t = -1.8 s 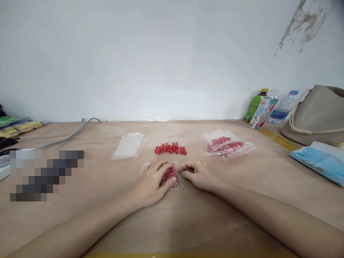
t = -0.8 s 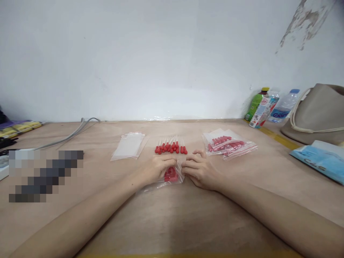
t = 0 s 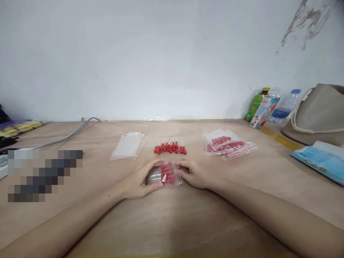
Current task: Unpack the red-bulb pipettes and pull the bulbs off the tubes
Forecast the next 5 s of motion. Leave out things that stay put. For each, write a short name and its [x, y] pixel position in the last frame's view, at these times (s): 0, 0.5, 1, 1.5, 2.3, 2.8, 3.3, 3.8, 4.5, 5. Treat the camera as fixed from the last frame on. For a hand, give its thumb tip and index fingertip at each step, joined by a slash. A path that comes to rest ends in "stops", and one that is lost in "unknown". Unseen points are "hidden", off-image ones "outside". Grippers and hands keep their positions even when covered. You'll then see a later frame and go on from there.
red-bulb pipette: hidden hidden [166, 168] [175, 161] [185, 146] stops
bunch of red-bulb pipettes: [163, 177] [163, 175] [163, 177] [163, 176] [162, 176] [163, 176] [164, 177] [165, 176] [168, 174] [173, 165]
right hand: [177, 171]/[173, 171] [168, 176]/[169, 163] [169, 173]/[166, 170] [181, 162]/[182, 158] [189, 147]/[182, 145] [184, 152]/[182, 145] [177, 168]/[175, 166] [171, 187]/[164, 175] [172, 183]/[166, 175] [175, 168]/[175, 163]

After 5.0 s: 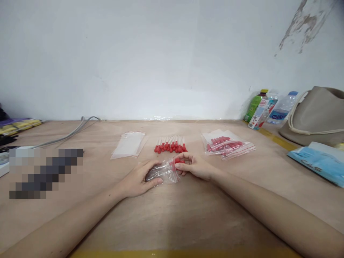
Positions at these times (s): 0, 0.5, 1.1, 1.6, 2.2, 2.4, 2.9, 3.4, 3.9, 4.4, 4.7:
clear zip bag: [163, 172] [163, 172] [163, 172] [164, 171] [164, 171] [164, 172] [163, 174] [161, 178] [143, 150] [124, 146] [120, 147]
bunch of red-bulb pipettes: [174, 164] [205, 124] [181, 145] [185, 146] stops
left hand: [161, 180]/[163, 164] [161, 180]/[163, 164] [161, 180]/[163, 165] [161, 180]/[164, 165] [161, 180]/[164, 166] [160, 181]/[164, 166] [161, 183]/[164, 164] [155, 167]/[150, 168] [134, 150]/[138, 148] [116, 148]/[116, 147] [122, 147]/[120, 144]
right hand: [176, 167]/[175, 162] [208, 123]/[206, 121] [180, 148]/[177, 141] [188, 143]/[186, 140] [187, 148]/[184, 146] [188, 148]/[185, 146] [181, 186]/[172, 180] [191, 163]/[188, 158] [209, 151]/[208, 142] [210, 148]/[210, 142] [214, 150]/[210, 141]

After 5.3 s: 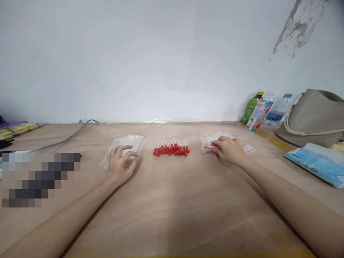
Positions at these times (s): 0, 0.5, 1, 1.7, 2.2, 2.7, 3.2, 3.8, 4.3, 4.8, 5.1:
clear zip bag: [218, 140] [222, 137] [169, 183] [166, 190] stops
bunch of red-bulb pipettes: hidden [220, 132] [169, 173] [169, 178] stops
bunch of red-bulb pipettes: hidden [224, 138] [172, 185] [171, 190] stops
left hand: [136, 158]/[137, 157] [138, 158]/[139, 158] [141, 160]/[144, 158] [167, 179]/[172, 172] [175, 171]/[180, 172] [177, 169]/[178, 173] [176, 170]/[180, 173] [176, 171]/[182, 172] [176, 170]/[177, 172] stops
right hand: [214, 148]/[214, 146] [221, 131]/[218, 133] [179, 170]/[180, 168] [177, 178]/[182, 165] [177, 172]/[182, 162] [182, 175]/[181, 161] [180, 176]/[182, 163] [182, 176]/[182, 163] [179, 175]/[181, 164] [179, 177]/[178, 167] [179, 178]/[181, 166]

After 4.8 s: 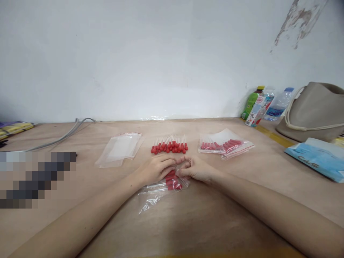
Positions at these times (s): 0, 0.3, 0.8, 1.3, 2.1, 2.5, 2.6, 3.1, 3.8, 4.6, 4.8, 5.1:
clear zip bag: [162, 188] [162, 188] [162, 189] [162, 189] [162, 188] [161, 187] [161, 187] [159, 187] [159, 186] [156, 180] [158, 180] [160, 175]
bunch of red-bulb pipettes: [167, 178] [167, 178] [166, 180] [167, 180] [166, 178] [165, 177] [165, 177] [163, 176] [164, 176] [162, 174] [164, 175] [164, 170]
bunch of red-bulb pipettes: [168, 186] [167, 186] [168, 188] [168, 187] [167, 186] [167, 185] [166, 185] [165, 185] [164, 183] [162, 181] [164, 180] [164, 178]
left hand: [173, 169]/[177, 166] [173, 168]/[177, 168] [174, 171]/[178, 171] [174, 171]/[176, 171] [172, 168]/[173, 172] [171, 166]/[172, 170] [171, 166]/[173, 170] [169, 165]/[174, 169] [172, 168]/[173, 174] [168, 164]/[171, 164] [170, 170]/[175, 166] [159, 184]/[163, 161]
right hand: [177, 175]/[176, 165] [177, 176]/[179, 164] [174, 181]/[182, 167] [174, 180]/[182, 166] [174, 170]/[178, 166] [176, 172]/[176, 171] [178, 173]/[175, 172] [180, 178]/[174, 181] [181, 171]/[176, 174] [183, 173]/[176, 176] [175, 170]/[171, 169] [172, 176]/[172, 171]

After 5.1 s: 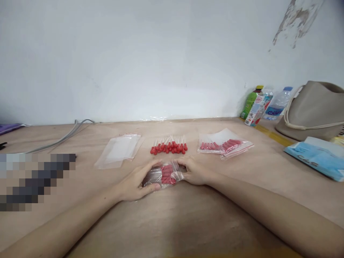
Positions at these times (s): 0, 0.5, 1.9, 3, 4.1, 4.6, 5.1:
bunch of red-bulb pipettes: [163, 171] [166, 171] [188, 145] stops
bunch of red-bulb pipettes: [163, 179] [166, 176] [165, 176] [169, 173] [199, 131] [193, 144] [194, 145]
left hand: [158, 185]/[162, 162] [162, 179]/[165, 163] [160, 183]/[166, 166] [163, 187]/[168, 165] [161, 194]/[173, 176] [156, 169]/[157, 164] [152, 168]/[148, 169]
right hand: [171, 177]/[172, 171] [171, 174]/[169, 170] [194, 149]/[190, 141] [176, 172]/[172, 167] [202, 134]/[201, 128] [188, 152]/[185, 144] [178, 180]/[180, 180]

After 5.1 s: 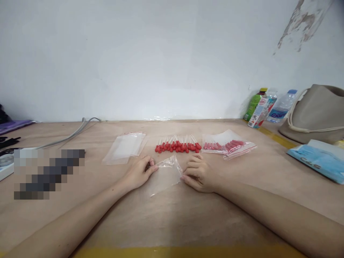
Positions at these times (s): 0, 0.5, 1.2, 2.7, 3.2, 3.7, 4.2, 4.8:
clear zip bag: [162, 176] [128, 146] stops
clear zip bag: [215, 144] [214, 144] [210, 125] [170, 175] [168, 174] [168, 175] [164, 174] [170, 170]
bunch of red-bulb pipettes: [214, 145] [212, 145] [211, 124] [172, 175] [171, 174] [172, 174] [169, 172] [173, 171]
left hand: [157, 165]/[153, 166] [122, 146]/[124, 145] [142, 151]/[142, 145] [175, 164]/[183, 163] [174, 163]/[178, 167] [178, 165]/[178, 168] [170, 159]/[177, 159] [168, 176]/[172, 159]
right hand: [183, 177]/[184, 178] [218, 152]/[213, 149] [225, 122]/[225, 122] [182, 170]/[181, 159] [184, 169]/[179, 167] [184, 165]/[182, 171] [186, 168]/[181, 172] [178, 179]/[179, 165]

